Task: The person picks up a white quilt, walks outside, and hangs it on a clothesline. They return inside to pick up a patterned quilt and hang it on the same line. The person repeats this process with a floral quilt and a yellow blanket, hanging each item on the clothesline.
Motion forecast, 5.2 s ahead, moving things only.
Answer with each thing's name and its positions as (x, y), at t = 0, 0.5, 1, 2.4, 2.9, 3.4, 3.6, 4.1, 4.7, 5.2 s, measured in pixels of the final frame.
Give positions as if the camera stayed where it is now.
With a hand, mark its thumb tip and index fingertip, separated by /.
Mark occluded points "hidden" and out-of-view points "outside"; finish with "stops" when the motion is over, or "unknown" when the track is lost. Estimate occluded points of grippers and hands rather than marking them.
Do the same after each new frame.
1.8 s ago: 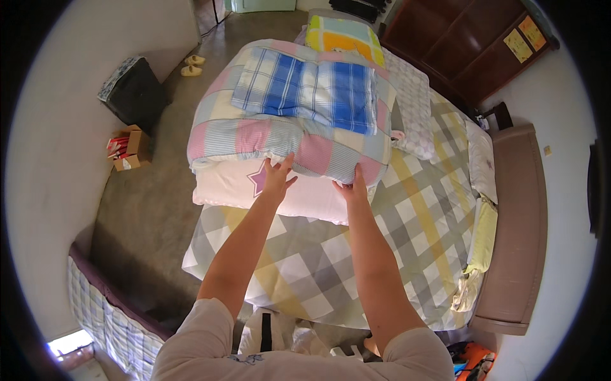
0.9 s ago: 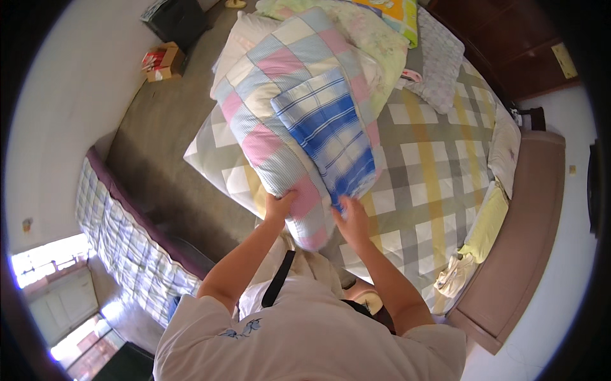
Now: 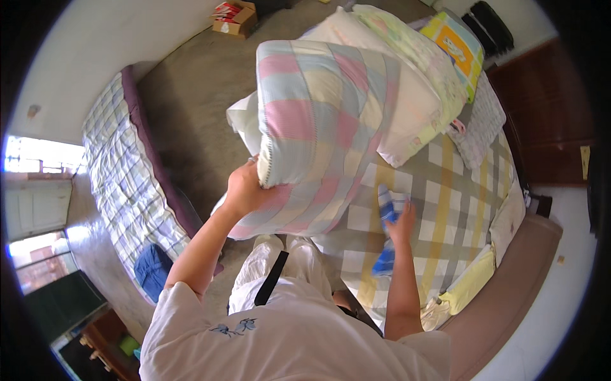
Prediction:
pink, blue and cream patchwork quilt: (320, 133) (140, 279) (166, 357) (68, 313) (41, 258) (28, 207) (24, 191) (28, 155) (37, 122) (38, 122)
blue and white plaid cloth: (387, 229) (274, 307) hidden hidden hidden hidden hidden hidden hidden hidden
brown mesh door curtain with gold pattern: (43, 155) (43, 155) (43, 155) (43, 155) (43, 155) (43, 155) (43, 155) (29, 140) (41, 135) hidden
left hand: (283, 187)/(278, 166) (184, 306)/(177, 298) (171, 371)/(162, 371) (71, 317)/(67, 314) (44, 263)/(41, 260) (30, 212)/(28, 210) (26, 192)/(22, 189) (29, 154)/(25, 151) (34, 125)/(33, 121) (37, 125)/(36, 121)
right hand: (389, 221)/(407, 199) (243, 231)/(184, 220) (161, 337)/(151, 337) (62, 301)/(57, 299) (38, 245)/(35, 242) (26, 198)/(25, 199) (23, 182)/(22, 184) (26, 146)/(25, 148) (35, 106)/(35, 106) (41, 106)/(39, 106)

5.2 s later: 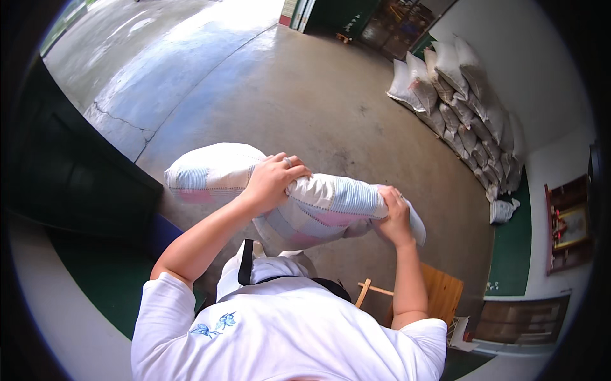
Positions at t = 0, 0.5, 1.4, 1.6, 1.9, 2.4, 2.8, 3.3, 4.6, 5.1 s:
pink, blue and cream patchwork quilt: (305, 200) (322, 123) (263, 17) (255, 2) outside outside outside outside outside outside
left hand: (286, 185)/(304, 175) (281, 139)/(286, 120) (243, 24)/(246, 16) (235, 9)/(238, 2) outside outside outside outside outside outside
right hand: (376, 205)/(377, 192) (360, 116)/(359, 102) (287, 18)/(286, 10) (273, 1)/outside outside outside outside outside outside outside

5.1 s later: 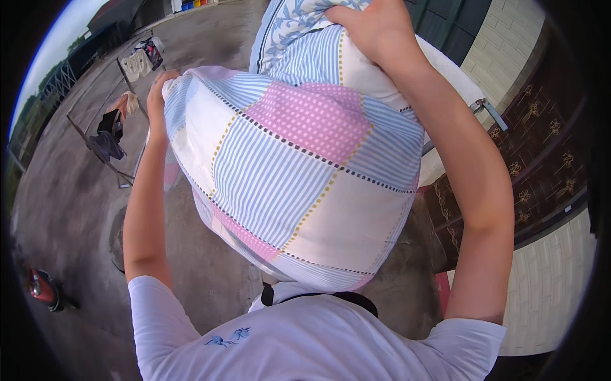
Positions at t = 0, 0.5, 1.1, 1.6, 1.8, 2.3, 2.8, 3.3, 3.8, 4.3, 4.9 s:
pink, blue and cream patchwork quilt: (296, 167) (349, 19) (368, 103) (345, 59) (333, 75) (333, 78) (299, 66) (310, 75) (303, 78) (294, 72) (327, 98)
left hand: (183, 87)/(180, 77) outside (378, 45)/(395, 46) outside outside/(347, 0) (300, 5)/outside (212, 53)/(214, 37) (330, 35)/(320, 23) (341, 38)/(318, 23) (242, 4)/(238, 7) (292, 101)/(288, 94)

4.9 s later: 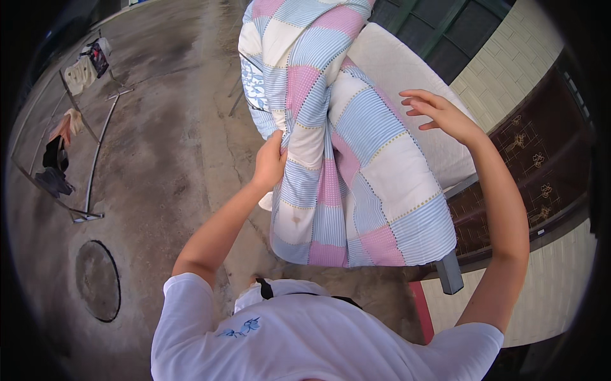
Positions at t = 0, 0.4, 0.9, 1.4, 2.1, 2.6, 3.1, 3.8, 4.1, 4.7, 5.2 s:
pink, blue and cream patchwork quilt: (334, 148) (316, 129) (341, 158) (351, 154) (333, 145) (343, 167) (344, 147) (348, 131) (345, 147) (352, 153) (357, 188)
left hand: (286, 148)/(280, 137) (307, 163)/(306, 146) (306, 117)/(292, 89) (310, 65)/(307, 41) (314, 67)/(311, 44) (299, 153)/(299, 140) (297, 32)/(296, 32) (344, 5)/outside (328, 19)/(327, 3) (358, 78)/(358, 77) (388, 70)/(384, 67)
right hand: (411, 105)/(400, 94) (299, 53)/(304, 30) (337, 84)/(345, 60) (404, 56)/(417, 44) (319, 53)/(352, 60) (330, 50)/(357, 56) (442, 188)/(445, 230) (477, 229)/(474, 249) (481, 223)/(487, 231) (447, 283)/(448, 303) (475, 270)/(480, 282)

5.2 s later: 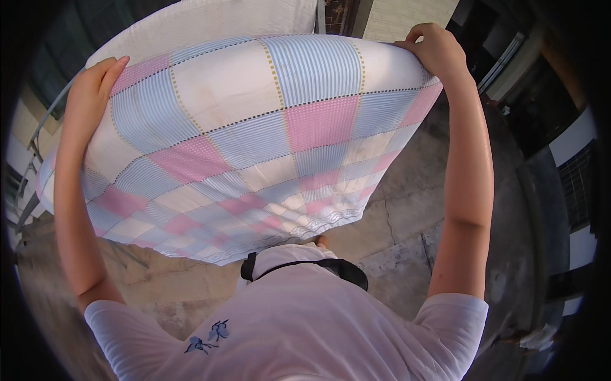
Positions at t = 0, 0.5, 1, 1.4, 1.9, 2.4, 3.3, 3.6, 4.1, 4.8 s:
pink, blue and cream patchwork quilt: (263, 143) (182, 176) (156, 188) (157, 183) (321, 120) (443, 107) hidden hidden hidden hidden
left hand: (122, 63)/(115, 72) (62, 185)/(46, 197) (47, 204)/(51, 207) (52, 156)/(36, 142) (283, 169)/(284, 125) (449, 142)/(452, 138) (485, 110)/(487, 104) (470, 90)/(472, 89) (484, 75)/(486, 73) (461, 53)/(461, 49)
right hand: (397, 39)/(409, 39) (168, 127)/(153, 94) (94, 120)/(100, 106) (111, 143)/(105, 114) (405, 90)/(408, 63) (465, 153)/(467, 141) (497, 113)/(496, 110) (492, 91)/(492, 88) (492, 78)/(492, 75) (477, 56)/(478, 54)

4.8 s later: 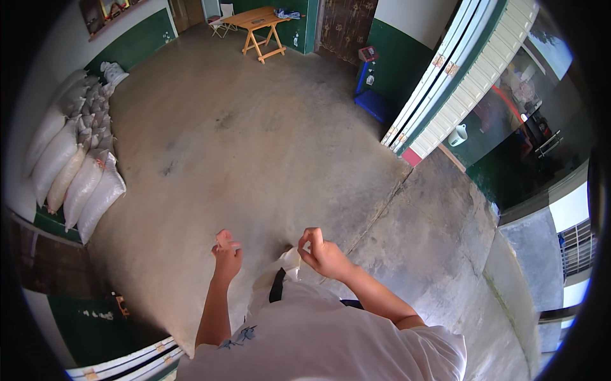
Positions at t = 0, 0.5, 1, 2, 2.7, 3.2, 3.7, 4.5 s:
brown mesh door curtain with gold pattern: (346, 29) (346, 29) (346, 29) outside outside stops
left hand: (235, 250)/(228, 234) (321, 101)/(331, 94) (295, 52)/(293, 47) (343, 1)/outside outside outside outside outside
right hand: (302, 250)/(308, 236) (354, 105)/(349, 93) (329, 39)/(332, 34) outside outside outside outside outside

